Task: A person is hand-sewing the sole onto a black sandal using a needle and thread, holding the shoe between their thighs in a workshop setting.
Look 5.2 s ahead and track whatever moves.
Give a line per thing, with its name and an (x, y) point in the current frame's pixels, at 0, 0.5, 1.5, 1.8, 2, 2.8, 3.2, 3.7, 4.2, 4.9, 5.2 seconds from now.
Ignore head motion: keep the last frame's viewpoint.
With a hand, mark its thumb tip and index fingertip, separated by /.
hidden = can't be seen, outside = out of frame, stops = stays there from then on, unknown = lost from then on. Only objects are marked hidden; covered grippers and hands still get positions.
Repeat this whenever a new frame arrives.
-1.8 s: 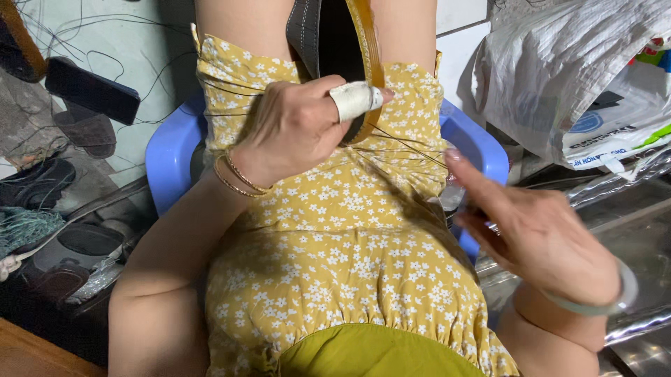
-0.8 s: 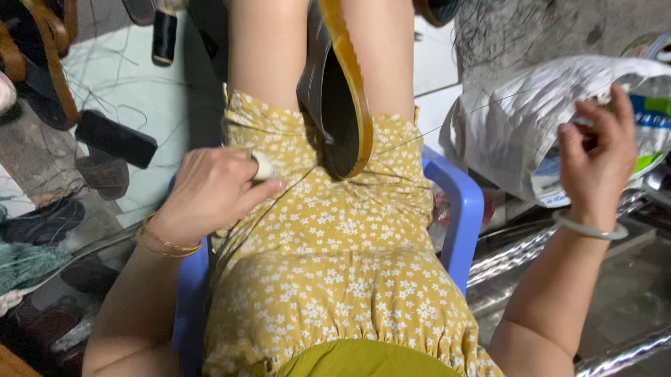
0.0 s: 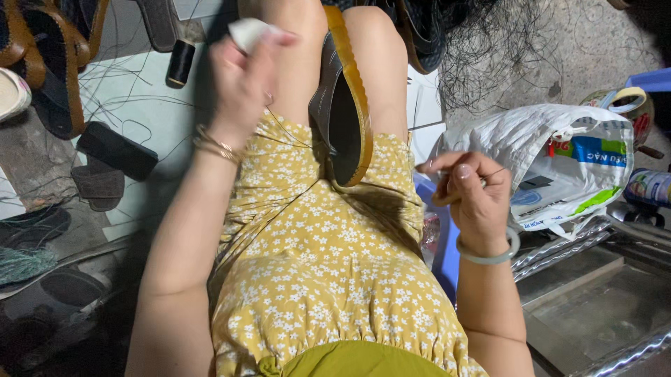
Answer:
black sandal with tan sole: (342, 98) (342, 98) (347, 102) (351, 112) (357, 107) (347, 106) stops
wooden-handled sewing awl: (445, 188) hidden hidden (381, 164) (385, 173) (431, 213) (410, 186) (541, 164) (442, 170) (440, 157) (426, 161)
black sewing thread: (299, 134) (272, 130) (269, 128) (268, 128) (287, 140) (389, 181) (375, 174) (401, 164) (286, 93) (276, 141) (304, 148)
left hand: (285, 63)/(299, 59) (100, 89)/(73, 92) (363, 192)/(377, 125) (359, 186)/(355, 163) (354, 188)/(358, 182) (345, 157)/(368, 142) (335, 173)/(336, 142) (314, 172)/(307, 159) (216, 15)/(224, 29) (152, 91)/(158, 85) (284, 142)/(275, 113)
right hand: (457, 169)/(455, 193) (428, 182)/(412, 150) (386, 184)/(379, 172) (386, 182)/(387, 171) (384, 182)/(380, 159) (439, 236)/(423, 199) (388, 179)/(391, 188) (516, 164)/(534, 131) (419, 166)/(420, 181) (436, 169)/(426, 148) (411, 186)/(382, 157)

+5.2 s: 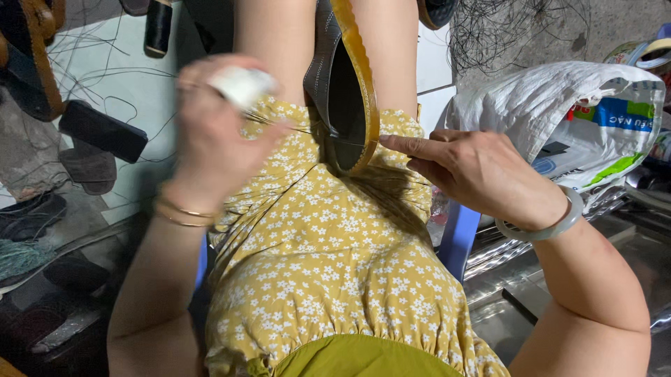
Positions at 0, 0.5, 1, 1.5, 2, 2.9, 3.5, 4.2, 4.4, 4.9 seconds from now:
black sandal with tan sole: (343, 84) (345, 68) (348, 80) (348, 80) (340, 81) (341, 87) (340, 84) (345, 90) (354, 87) (354, 87)
wooden-handled sewing awl: (436, 140) (411, 147) (391, 153) (463, 155) (435, 154) (390, 152) (403, 157) (421, 163) (426, 165) (428, 156)
black sewing thread: (296, 128) (283, 125) (270, 122) (256, 119) (251, 60) (272, 81) (408, 151) (273, 93) (277, 92) (386, 141)
left hand: (273, 122)/(260, 88) (369, 176)/(338, 132) (352, 189)/(350, 186) (323, 139)/(338, 113) (362, 181)/(328, 133) (348, 152)/(347, 139) (355, 153)/(370, 130) (336, 151)/(351, 128) (360, 164)/(372, 144) (352, 157)/(365, 131)
right hand: (418, 167)/(385, 136) (399, 163)/(381, 148) (389, 163)/(388, 146) (456, 165)/(438, 134) (410, 176)/(381, 147) (393, 164)/(379, 135) (501, 199)/(459, 161) (374, 197)/(390, 163) (405, 164)/(392, 171) (407, 147)/(408, 152)

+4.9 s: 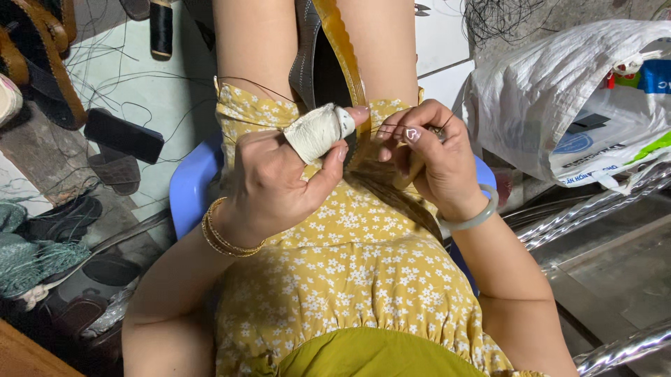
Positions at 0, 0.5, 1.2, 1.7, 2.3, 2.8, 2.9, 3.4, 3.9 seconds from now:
black sandal with tan sole: (330, 71) (330, 71) (330, 71) (330, 71) (330, 71) (340, 34) (330, 26) (336, 51) (329, 48)
wooden-handled sewing awl: (430, 140) (415, 159) (621, 66) (408, 176) (381, 117) (360, 71) (356, 58) (447, 70) hidden
black sewing thread: (380, 128) (375, 130) (396, 121) (252, 79) (263, 120) (268, 120) (269, 119) (273, 119) hidden
left hand: (340, 148)/(350, 119) (331, 145)/(340, 119) (273, 190)/(235, 197) outside outside (367, 169)/(326, 139) (345, 136)/(331, 139) (147, 122)/(118, 152) (352, 154)/(347, 64)
right hand: (406, 133)/(408, 137) (410, 136)/(413, 139) (589, 63)/(602, 35) (419, 129)/(426, 160) (391, 50)/(400, 13) (360, 71)/(367, 1) (353, 63)/outside (444, 87)/(429, 67) (405, 145)/(372, 116)

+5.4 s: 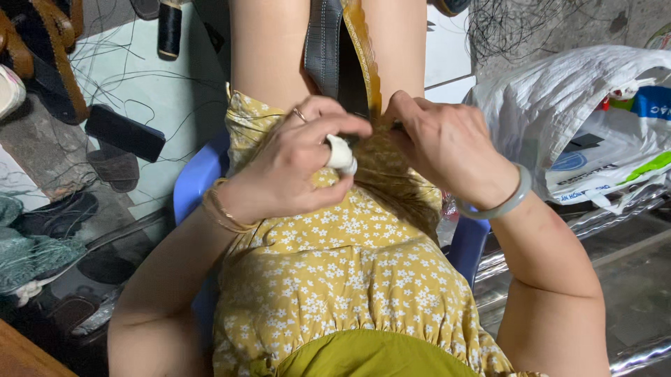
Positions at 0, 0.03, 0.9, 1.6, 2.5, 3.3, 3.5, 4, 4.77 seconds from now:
wooden-handled sewing awl: (396, 126) (396, 126) hidden hidden (386, 129) (409, 136) (415, 137) (432, 142) (429, 168)
black sewing thread: (262, 117) (269, 117) (295, 117) hidden hidden (397, 125) (395, 137) (269, 73) (273, 81)
left hand: (356, 178)/(346, 168) (353, 183)/(346, 175) (250, 86)/(242, 51) (355, 157)/(365, 67) (354, 165)/(333, 157) (355, 133)/(377, 102) (337, 119)/(372, 100) (372, 125)/(371, 102) (353, 133)/(362, 119)
right hand: (393, 138)/(410, 125) (391, 136)/(406, 127) (416, 158)/(386, 122) (411, 158)/(378, 126) (396, 146)/(375, 107) (466, 173)/(441, 134) (478, 190)/(459, 143) (404, 138)/(407, 150) (423, 169)/(409, 135)

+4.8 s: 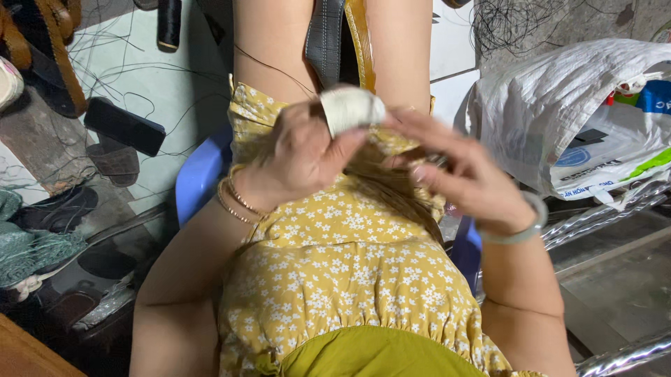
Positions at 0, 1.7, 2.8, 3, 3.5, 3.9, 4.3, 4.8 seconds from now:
black sandal with tan sole: (341, 52) (337, 53) (339, 65) (343, 74) (344, 68) (348, 63) (351, 64) (345, 69)
wooden-handled sewing awl: (434, 160) (365, 74) (375, 98) (415, 88) (422, 118) (427, 142) (404, 137) (399, 141)
black sewing thread: (275, 69) hidden hidden (287, 152) hidden hidden hidden hidden
right hand: (428, 161)/(414, 126) (356, 85)/(364, 1) (363, 107)/(363, 31) (389, 105)/(388, 58) (413, 168)/(381, 140) (416, 159)/(385, 129) (392, 153)/(389, 139) (401, 153)/(386, 124)

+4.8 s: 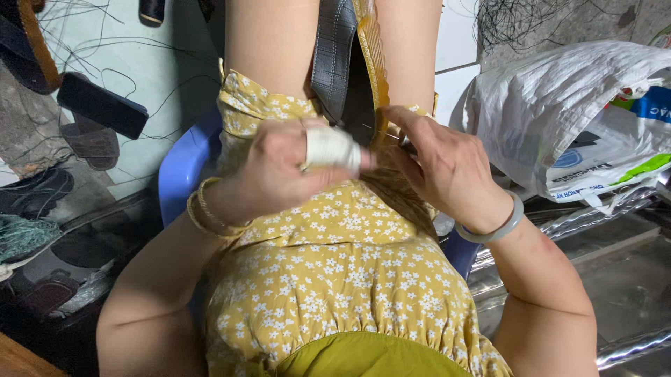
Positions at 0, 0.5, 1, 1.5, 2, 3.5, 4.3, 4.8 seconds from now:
wooden-handled sewing awl: (405, 142) hidden hidden hidden hidden hidden (477, 123) (531, 136)
black sewing thread: hidden (261, 105) hidden hidden hidden (281, 84) (394, 129) (414, 126)
left hand: (359, 184)/(353, 173) (346, 141)/(362, 88) (354, 150)/(364, 85) (359, 145)/(364, 87) (344, 153)/(359, 89) (398, 203)/(385, 192) unknown
right hand: (406, 155)/(392, 124) (434, 159)/(406, 118) (426, 168)/(390, 135) (404, 151)/(382, 138) (404, 152)/(380, 122) (423, 189)/(428, 219) (446, 116)/(441, 137) (494, 108)/(469, 140)

